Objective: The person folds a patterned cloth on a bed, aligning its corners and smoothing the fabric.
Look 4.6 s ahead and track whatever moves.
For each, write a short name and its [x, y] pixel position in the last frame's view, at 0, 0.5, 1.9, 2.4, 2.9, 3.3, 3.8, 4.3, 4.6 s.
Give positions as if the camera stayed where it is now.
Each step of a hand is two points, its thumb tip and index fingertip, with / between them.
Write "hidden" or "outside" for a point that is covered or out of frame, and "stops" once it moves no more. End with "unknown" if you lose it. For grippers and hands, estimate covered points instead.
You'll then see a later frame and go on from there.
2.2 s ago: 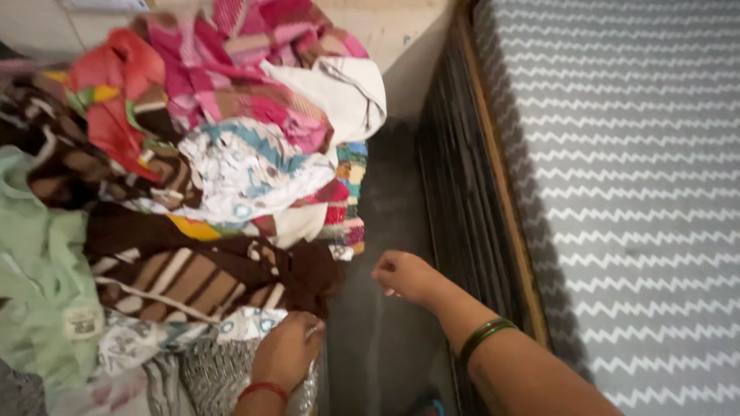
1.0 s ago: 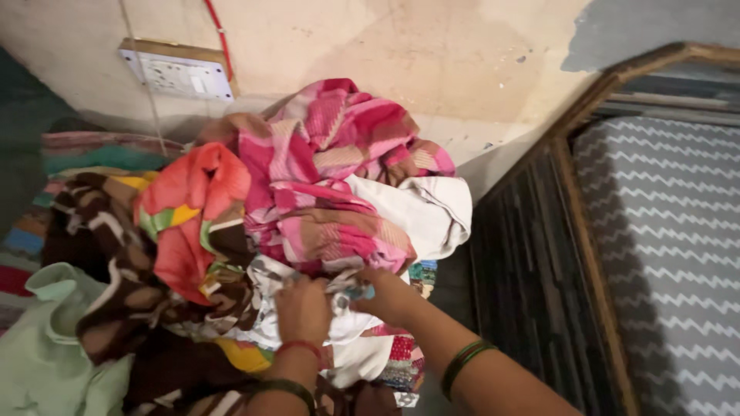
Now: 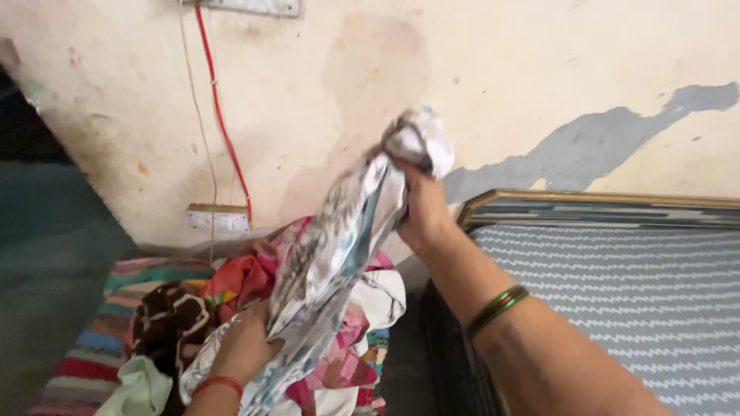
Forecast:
white and teal patterned bedsheet: [330, 260] [269, 274] [337, 204] [391, 256] [516, 236] [539, 282] [583, 231] outside outside
left hand: [282, 340]/[273, 301] [224, 152]/[220, 141] [199, 123]/[178, 96] [369, 101]/[373, 92] [498, 213]/[475, 156] [536, 139]/[519, 129] [677, 59]/[628, 40] outside outside
right hand: [396, 160]/[379, 152] [351, 262]/[362, 194] [445, 134]/[460, 129] [459, 226]/[473, 175] [712, 111]/[653, 99] [594, 166]/[636, 157] [617, 247]/[581, 257] outside outside

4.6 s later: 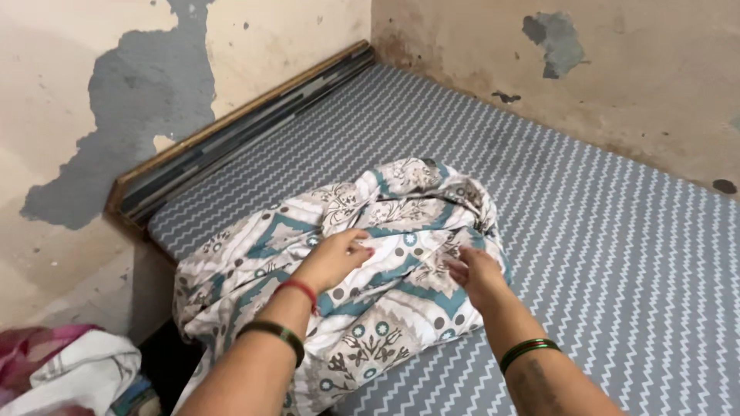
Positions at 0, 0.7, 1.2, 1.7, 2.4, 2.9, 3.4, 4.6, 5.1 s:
white and teal patterned bedsheet: [358, 277] [381, 282] [386, 293] [389, 284] [387, 271] [350, 259] [347, 289] [326, 313] [327, 266]
left hand: [373, 252]/[369, 235] [372, 346]/[361, 335] [440, 366]/[427, 349] [362, 345]/[351, 336] [289, 314]/[278, 315] [385, 329]/[379, 317] [395, 299]/[392, 313] [358, 159]/[347, 120] [314, 300]/[317, 297]
right hand: [464, 249]/[459, 249] [420, 351]/[410, 322] [514, 326]/[515, 325] [402, 334]/[402, 328] [375, 306]/[378, 303] [364, 287]/[374, 275] [528, 295]/[514, 300] [350, 132]/[350, 126] [416, 46]/[407, 40]

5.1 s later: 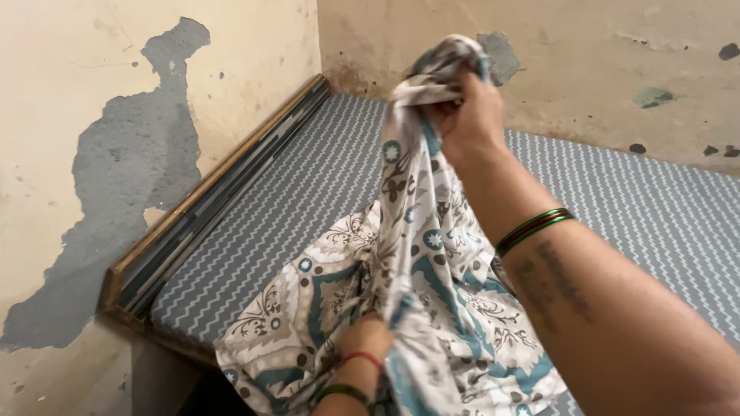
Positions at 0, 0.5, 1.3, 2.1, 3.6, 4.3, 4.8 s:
white and teal patterned bedsheet: [410, 283] [396, 227] [468, 268] [489, 248] [463, 240] [447, 241] [476, 252]
left hand: [383, 326]/[380, 323] [264, 117]/[256, 99] [508, 300]/[501, 292] [474, 394]/[432, 386] [394, 301]/[385, 297] [420, 253]/[424, 247] [487, 252]/[479, 229]
right hand: [468, 71]/[455, 67] [627, 100]/[628, 93] [532, 251]/[529, 254] [476, 364]/[452, 345] [430, 272]/[418, 262] [444, 224]/[444, 222] [500, 228]/[500, 217]

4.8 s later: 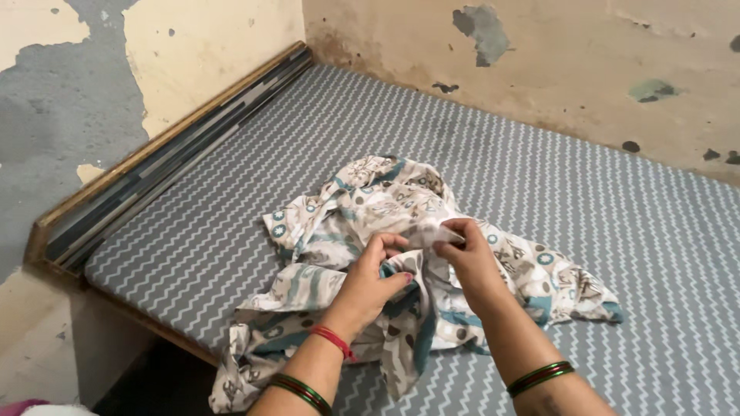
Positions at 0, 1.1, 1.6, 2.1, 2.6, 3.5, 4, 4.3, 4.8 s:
white and teal patterned bedsheet: [405, 272] [429, 267] [436, 274] [444, 281] [436, 287] [423, 279] [411, 259] [420, 250] [409, 217]
left hand: [409, 276]/[405, 249] [421, 263]/[416, 252] [453, 279]/[445, 259] [470, 274]/[473, 261] [431, 224]/[429, 225] [430, 244]/[430, 239] [465, 274]/[468, 256] [460, 264]/[463, 234] [463, 251]/[473, 230]
right hand: [440, 245]/[444, 232] [454, 279]/[441, 263] [474, 275]/[472, 269] [475, 277]/[470, 270] [536, 259]/[531, 249] [437, 251]/[433, 231] [491, 268]/[485, 256] [563, 235]/[552, 225] [613, 216]/[605, 207]

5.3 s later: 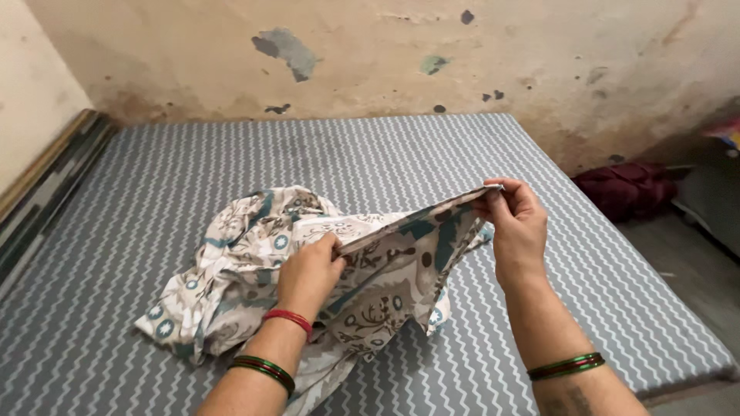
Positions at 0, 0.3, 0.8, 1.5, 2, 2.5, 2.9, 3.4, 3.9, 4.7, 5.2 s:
white and teal patterned bedsheet: [330, 277] [343, 278] [349, 284] [350, 279] [342, 285] [339, 289] [341, 291] [363, 293] [358, 288] [357, 293] [378, 284]
left hand: [342, 259]/[336, 249] [340, 255]/[333, 254] [403, 237]/[392, 237] [331, 284]/[327, 274] [350, 329]/[332, 317] [301, 319]/[290, 317] [292, 269]/[286, 274] [392, 240]/[380, 241] [363, 295]/[348, 286] [300, 296]/[301, 284] [343, 208]/[330, 220]
right hand: [492, 189]/[486, 184] [491, 186]/[488, 185] [431, 238]/[425, 202] [431, 199]/[429, 207] [445, 184]/[443, 193] [456, 181]/[455, 190] [464, 167]/[476, 161] [390, 253]/[379, 247] [419, 224]/[422, 218] [447, 196]/[456, 190] [482, 195]/[501, 186]

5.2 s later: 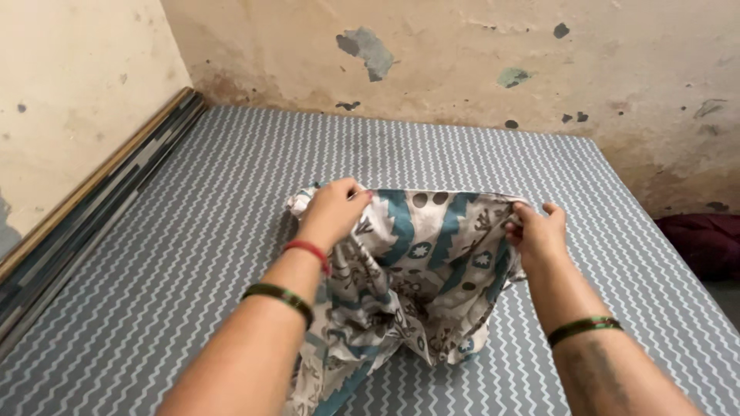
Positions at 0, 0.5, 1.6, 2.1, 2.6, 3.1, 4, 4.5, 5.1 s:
white and teal patterned bedsheet: [393, 277] [398, 274] [392, 275] [412, 279] [399, 250] [402, 273] [389, 274] [396, 276] [408, 289]
left hand: [369, 195]/[356, 205] [427, 203]/[420, 200] [373, 256]/[369, 248] [306, 183]/[309, 176] [330, 160]/[337, 155] [314, 188]/[313, 189] [406, 375]/[378, 339] [376, 365]/[367, 339] [388, 356]/[363, 335]
right hand: [517, 207]/[540, 201] [474, 239]/[496, 197] [478, 228]/[477, 220] [574, 228]/[577, 227] [613, 241]/[616, 239] [625, 212]/[629, 211] [629, 218]/[635, 220] [634, 217]/[641, 216] [636, 209]/[643, 206]

